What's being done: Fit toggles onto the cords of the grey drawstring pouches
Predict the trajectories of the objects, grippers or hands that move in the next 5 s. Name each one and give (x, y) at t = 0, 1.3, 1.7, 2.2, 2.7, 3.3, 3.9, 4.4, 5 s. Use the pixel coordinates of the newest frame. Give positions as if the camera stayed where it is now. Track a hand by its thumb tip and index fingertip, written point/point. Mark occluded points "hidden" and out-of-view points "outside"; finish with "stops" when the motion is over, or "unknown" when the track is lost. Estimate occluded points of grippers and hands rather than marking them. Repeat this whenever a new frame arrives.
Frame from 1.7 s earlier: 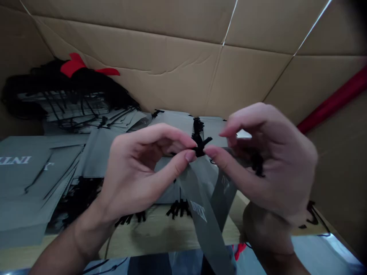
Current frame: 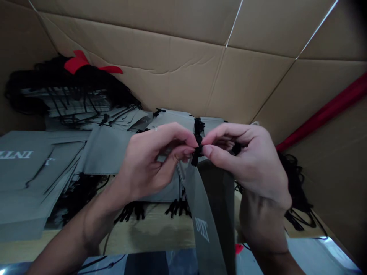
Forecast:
grey INTEX drawstring pouch: (205, 225) (179, 216) (177, 208) (175, 224) (176, 204) (169, 193) (176, 179) (171, 177) (167, 193)
grey INTEX drawstring pouch: (221, 199) (210, 198) (216, 198) (208, 199) (233, 208) (223, 200) (225, 202) (217, 198) (225, 200)
left hand: (190, 148)/(195, 152) (188, 149)/(198, 152) (187, 158)/(188, 163) (198, 160)/(186, 160) (200, 152)/(197, 152) (197, 156)/(194, 155) (189, 152)/(193, 154) (184, 158)/(188, 165) (189, 160)/(181, 177)
right hand: (198, 155)/(204, 151) (202, 147)/(205, 147) (200, 156)/(197, 157) (198, 156)/(201, 157) (207, 153)/(208, 134) (207, 152)/(212, 150) (191, 160)/(194, 155) (195, 162)/(196, 162) (194, 164)/(197, 163)

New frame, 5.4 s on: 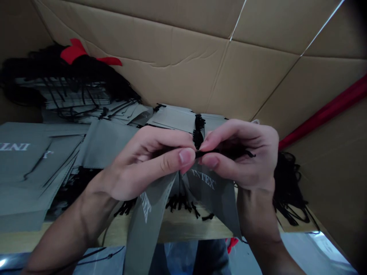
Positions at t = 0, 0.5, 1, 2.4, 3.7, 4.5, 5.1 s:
grey INTEX drawstring pouch: (149, 214) (150, 204) (151, 196) (168, 175) (160, 186) (165, 186) (164, 185)
grey INTEX drawstring pouch: (215, 191) (206, 191) (216, 191) (213, 201) (221, 204) (222, 181) (224, 183)
left hand: (195, 153)/(176, 176) (188, 148)/(170, 172) (195, 142)/(196, 130) (190, 153)/(195, 155) (207, 149)/(192, 141) (204, 153)/(201, 144) (199, 153)/(197, 145)
right hand: (192, 159)/(202, 151) (186, 152)/(195, 145) (212, 140)/(206, 147) (193, 158)/(197, 149) (225, 143)/(210, 147) (203, 162)/(211, 146) (207, 153)/(205, 145)

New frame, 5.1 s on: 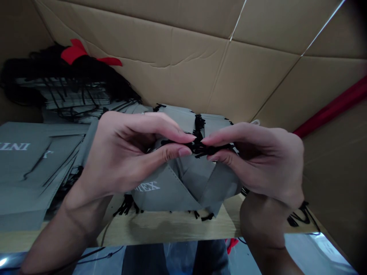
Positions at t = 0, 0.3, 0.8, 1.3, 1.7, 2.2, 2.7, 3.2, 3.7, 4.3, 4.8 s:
grey INTEX drawstring pouch: (162, 185) (165, 189) (164, 191) (150, 225) (157, 218) (180, 178) (165, 191) (163, 189) (162, 190) (182, 187) (177, 179)
grey INTEX drawstring pouch: (222, 183) (219, 187) (222, 198) (211, 221) (221, 210) (218, 201) (213, 195) (209, 185) (203, 185) (208, 169) (209, 187)
left hand: (198, 153)/(196, 145) (205, 158)/(192, 139) (201, 158)/(193, 161) (196, 172)/(173, 185) (192, 165)/(174, 182) (186, 152)/(190, 157) (198, 148)/(193, 142) (193, 148)/(193, 144) (195, 152)/(193, 147) (195, 150)/(195, 143) (204, 147)/(197, 145)
right hand: (206, 153)/(204, 145) (199, 166)/(200, 142) (195, 159)/(200, 156) (190, 178)/(204, 173) (188, 173)/(198, 163) (192, 161)/(198, 150) (216, 156)/(216, 154) (203, 154)/(216, 148) (205, 152)/(219, 147) (202, 161)/(213, 151) (204, 149)/(201, 152)

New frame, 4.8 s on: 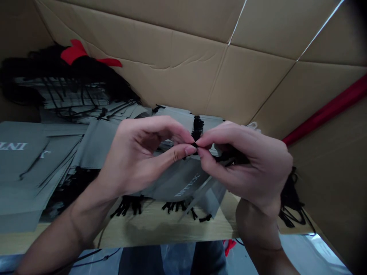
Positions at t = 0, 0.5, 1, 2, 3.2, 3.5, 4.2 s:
grey INTEX drawstring pouch: (175, 180) (175, 183) (174, 188) (179, 184) (165, 202) (163, 196) (159, 219)
grey INTEX drawstring pouch: (206, 187) (215, 199) (213, 203) (208, 197) (215, 208) (215, 204) (215, 210)
left hand: (202, 148)/(195, 146) (186, 158)/(192, 160) (181, 146)/(193, 155) (178, 141)/(192, 152) (194, 165)/(184, 181) (195, 161)/(187, 173) (194, 157)/(179, 175)
right hand: (202, 150)/(199, 153) (202, 158)/(200, 161) (198, 156)/(200, 154) (200, 152)/(199, 149) (195, 172)/(202, 165) (196, 168)/(196, 162) (191, 161)/(203, 153)

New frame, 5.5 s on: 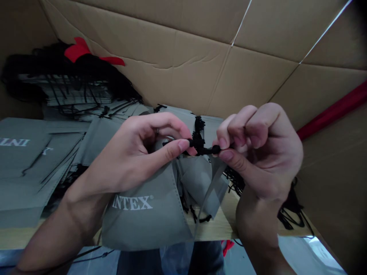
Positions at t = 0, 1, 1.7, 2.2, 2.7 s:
grey INTEX drawstring pouch: (146, 206) (148, 203) (151, 204) (166, 187) (126, 137)
grey INTEX drawstring pouch: (211, 191) (212, 196) (214, 204) (221, 199) (231, 182)
left hand: (200, 147)/(196, 146) (205, 158)/(195, 146) (193, 161)/(175, 175) (191, 156)/(189, 152) (113, 127)/(131, 128)
right hand: (216, 155)/(253, 155) (208, 164)/(232, 148) (186, 172)/(195, 156) (200, 138)/(203, 134) (213, 125)/(217, 125)

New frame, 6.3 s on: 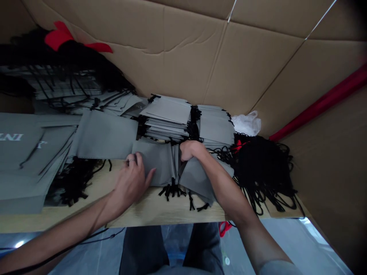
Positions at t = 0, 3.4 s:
left hand: (151, 167)/(136, 154) (177, 177)/(179, 159)
right hand: (181, 162)/(182, 156) (183, 154)/(185, 148)

